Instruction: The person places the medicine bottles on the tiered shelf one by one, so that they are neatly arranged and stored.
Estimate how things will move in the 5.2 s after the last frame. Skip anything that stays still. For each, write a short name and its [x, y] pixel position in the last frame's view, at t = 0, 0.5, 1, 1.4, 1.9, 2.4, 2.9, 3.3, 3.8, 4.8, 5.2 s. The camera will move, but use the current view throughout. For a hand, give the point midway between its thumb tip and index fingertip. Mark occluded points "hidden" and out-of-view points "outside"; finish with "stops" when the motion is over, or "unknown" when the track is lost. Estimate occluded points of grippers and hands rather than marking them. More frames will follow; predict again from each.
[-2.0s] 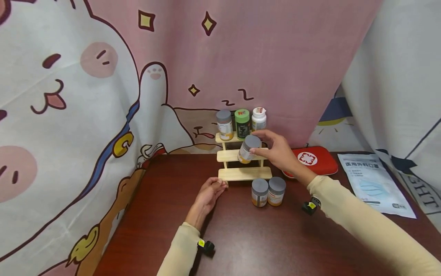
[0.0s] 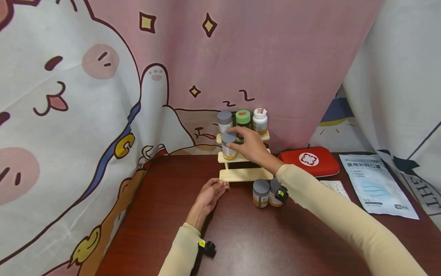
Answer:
right hand: [232, 138] [231, 139] [233, 140] [241, 147] [253, 158] [270, 171] [279, 180] [280, 184] [282, 186] [284, 181] [285, 176]

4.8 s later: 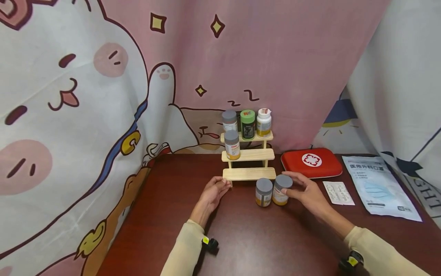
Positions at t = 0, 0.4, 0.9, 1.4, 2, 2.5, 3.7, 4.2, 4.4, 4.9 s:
gray-capped medicine bottle: [282, 190] [283, 187] [284, 175] [279, 164] [270, 151] [261, 145] [251, 144] stops
right hand: [287, 180] [288, 175] [289, 163] [284, 153] [278, 140] [269, 137] [255, 137] stops

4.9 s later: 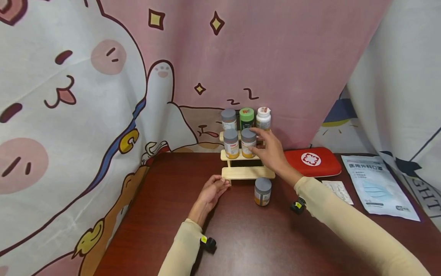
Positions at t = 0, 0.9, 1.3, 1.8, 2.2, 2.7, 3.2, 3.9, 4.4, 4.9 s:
gray-capped medicine bottle: [263, 192] [263, 192] [263, 192] [263, 191] [262, 192] [261, 193] [261, 184] [268, 161] [269, 147] [268, 143]
right hand: [255, 139] [270, 160] [265, 175] [264, 184] [265, 186] [264, 187] [265, 176] [272, 152] [273, 139] [273, 135]

